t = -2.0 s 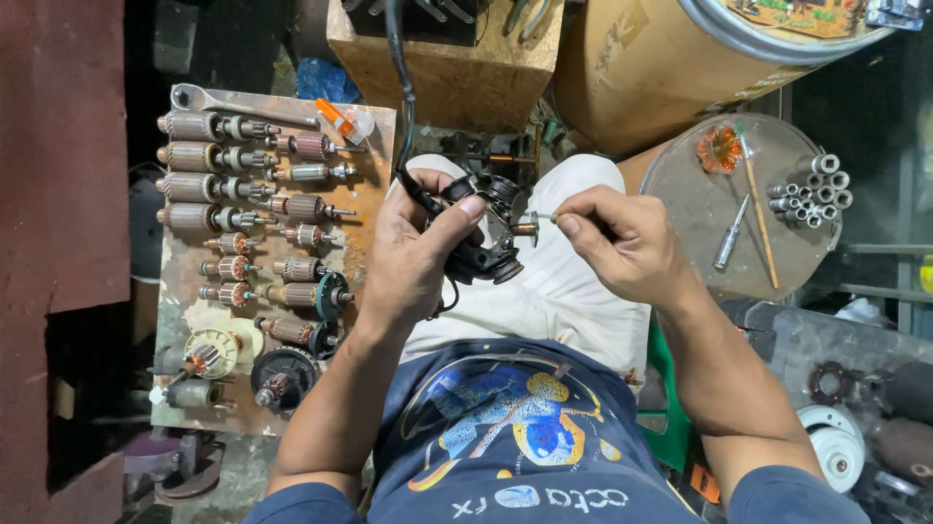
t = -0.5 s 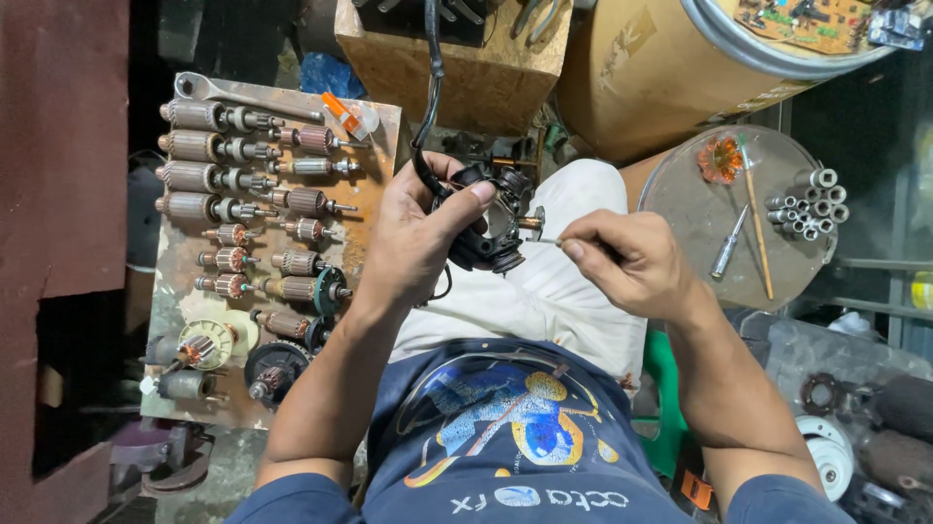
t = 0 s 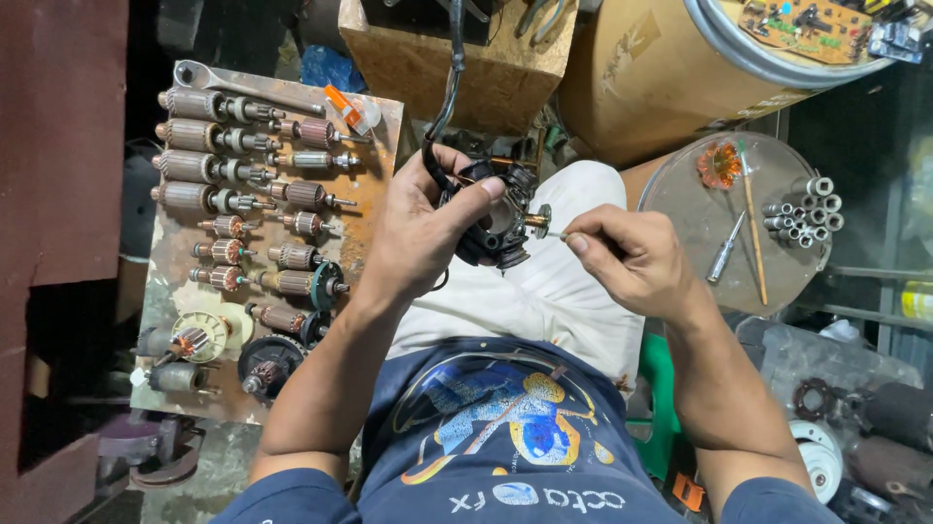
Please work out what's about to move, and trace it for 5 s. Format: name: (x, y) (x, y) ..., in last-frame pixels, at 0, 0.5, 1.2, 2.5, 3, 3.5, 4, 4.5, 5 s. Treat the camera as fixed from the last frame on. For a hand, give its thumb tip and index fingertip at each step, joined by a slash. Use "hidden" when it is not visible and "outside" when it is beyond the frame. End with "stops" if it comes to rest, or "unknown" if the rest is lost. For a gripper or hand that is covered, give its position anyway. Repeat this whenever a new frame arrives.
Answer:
black stator coil assembly with cable: (493, 215) (498, 216) (494, 206) (539, 180) (627, 130) (710, 107) (702, 107) (705, 104) (717, 104)
small thin green-tipped stick: (555, 234) (563, 216) (549, 231) (600, 189) hidden hidden hidden hidden hidden
long wooden paintbrush with green bristles: (754, 224) (754, 224) (754, 224) (754, 224) (754, 224) (754, 224) (754, 224) (746, 198) (789, 207)
left hand: (491, 177)/(473, 176) (502, 182)/(482, 181) (493, 174)/(473, 173) (533, 148)/(520, 145) (618, 97)/(602, 98) (709, 79)/(688, 75) (699, 82)/(681, 78) (706, 81)/(687, 78) (719, 82)/(700, 77)
right hand: (580, 236)/(569, 244) (584, 217)/(573, 225) (577, 233)/(566, 244) (623, 196)/(600, 190) (703, 151)/(680, 132) (772, 172)/(746, 184) (756, 187)/(745, 189) (755, 182)/(743, 182) (781, 178)/(766, 176)

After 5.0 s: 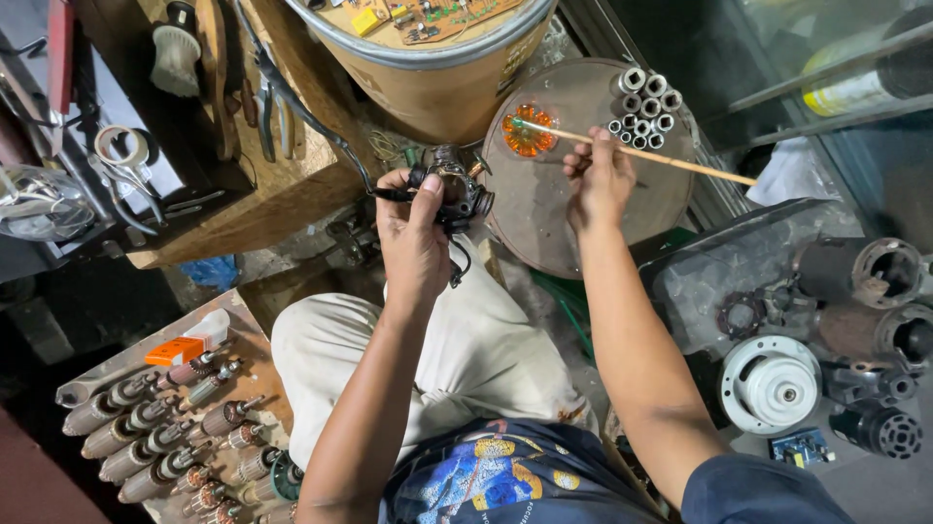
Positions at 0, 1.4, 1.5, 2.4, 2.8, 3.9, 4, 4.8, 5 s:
black stator coil assembly with cable: (452, 189) (492, 155) (498, 152) (504, 152) (502, 152) (498, 150) (500, 152) (490, 141) (492, 142)
long wooden paintbrush with green bristles: (636, 153) (746, 184) (744, 186) (728, 209) (717, 219) (727, 239) (715, 230) (704, 195) (676, 189)
left hand: (434, 176)/(419, 175) (476, 142)/(457, 146) (483, 139)/(464, 144) (495, 136)/(475, 141) (491, 136)/(472, 143) (485, 135)/(468, 141) (488, 134)/(470, 141) (465, 127)/(458, 135) (468, 131)/(459, 136)
right hand: (608, 131)/(597, 132) (678, 151)/(661, 145) (677, 156)/(658, 149) (633, 166)/(621, 158) (624, 170)/(614, 160) (627, 179)/(615, 167) (616, 173)/(604, 161) (670, 167)/(654, 170) (652, 163)/(637, 166)

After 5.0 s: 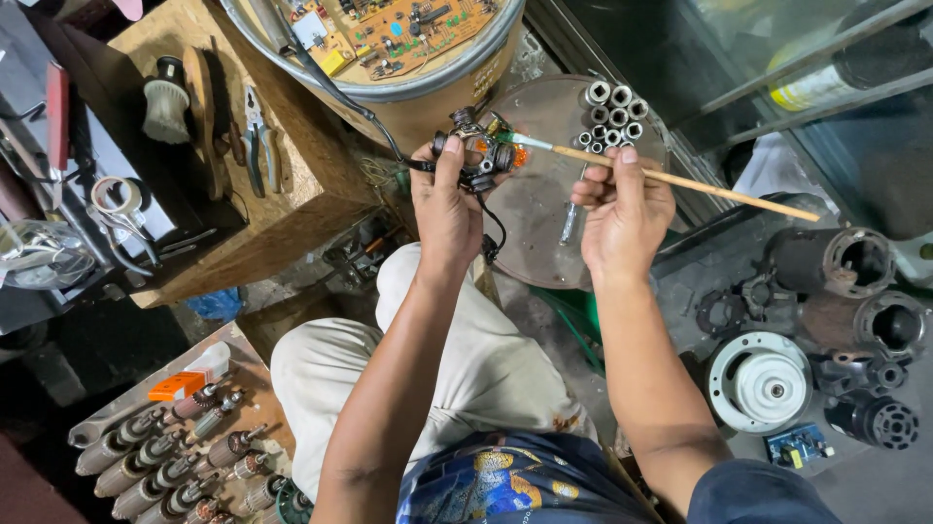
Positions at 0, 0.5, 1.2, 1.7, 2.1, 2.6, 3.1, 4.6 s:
long wooden paintbrush with green bristles: (659, 176) (651, 190) (678, 221) (664, 218) (655, 237) (675, 237) (685, 240) (584, 180)
left hand: (450, 139)/(444, 144) (450, 141)/(437, 144) (468, 151)/(447, 149) (479, 155)/(454, 149) (476, 156)/(451, 149) (475, 156)/(453, 152) (475, 156)/(453, 153) (474, 139)/(454, 140)
right hand: (634, 153)/(620, 157) (616, 161)/(605, 164) (597, 168)/(591, 163) (562, 155)/(553, 163) (566, 169)/(555, 169) (582, 171)/(572, 170) (588, 172)/(580, 173) (579, 166)/(571, 172)

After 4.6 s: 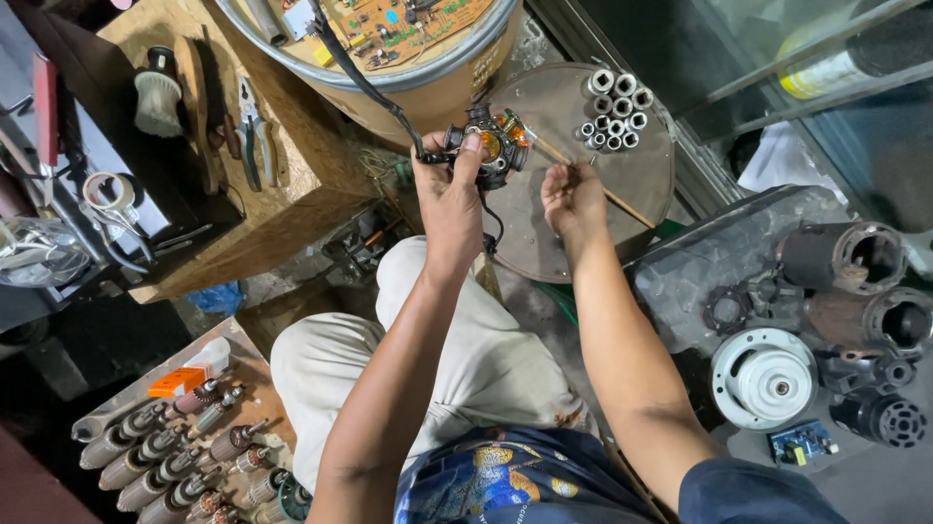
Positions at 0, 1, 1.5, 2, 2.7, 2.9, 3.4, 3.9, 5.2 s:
black stator coil assembly with cable: (488, 146) (469, 158) (325, 217) (204, 344) (173, 403) (182, 406) (166, 462) (204, 492) (199, 514)
small thin green-tipped stick: hidden hidden hidden (397, 288) (330, 434) (307, 462) (303, 494) (230, 380) (260, 364)
long wooden paintbrush with green bristles: (586, 175) (575, 195) (575, 195) (575, 195) (575, 195) (575, 195) (575, 195) (575, 195) hidden
left hand: (476, 135)/(455, 136) (450, 147)/(434, 149) (277, 211)/(286, 210) (130, 348)/(185, 345) (97, 419)/(150, 403) (97, 422)/(156, 402) (96, 497)/(128, 437) (158, 496)/(167, 471) (155, 511)/(155, 503)
right hand: (580, 161)/(572, 168) (476, 178)/(468, 182) (419, 207)/(419, 204) (402, 287)/(390, 277) (344, 437)/(320, 422) (329, 464)/(303, 453) (345, 483)/(299, 499) (257, 367)/(224, 373) (278, 361)/(269, 358)

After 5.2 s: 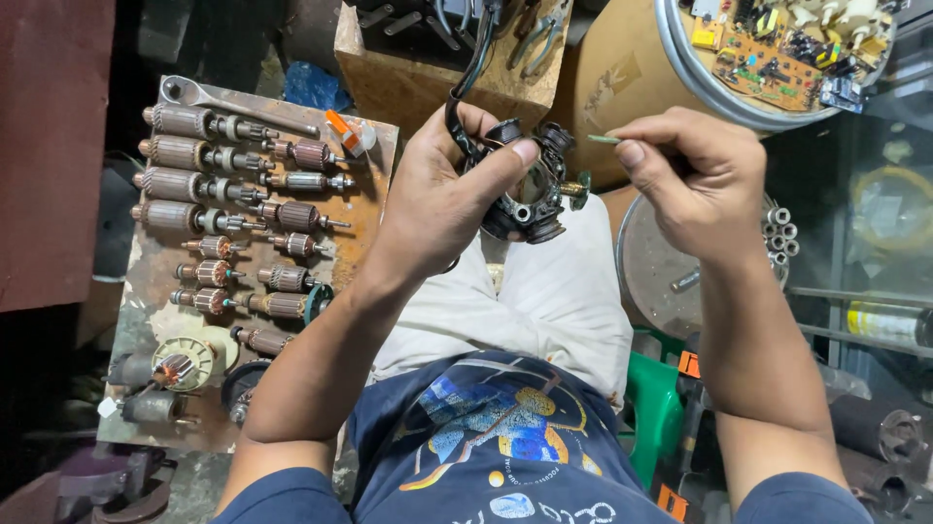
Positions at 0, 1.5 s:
small thin green-tipped stick: (604, 140) (585, 167)
right hand: (623, 147)/(620, 140) (606, 176)/(598, 172)

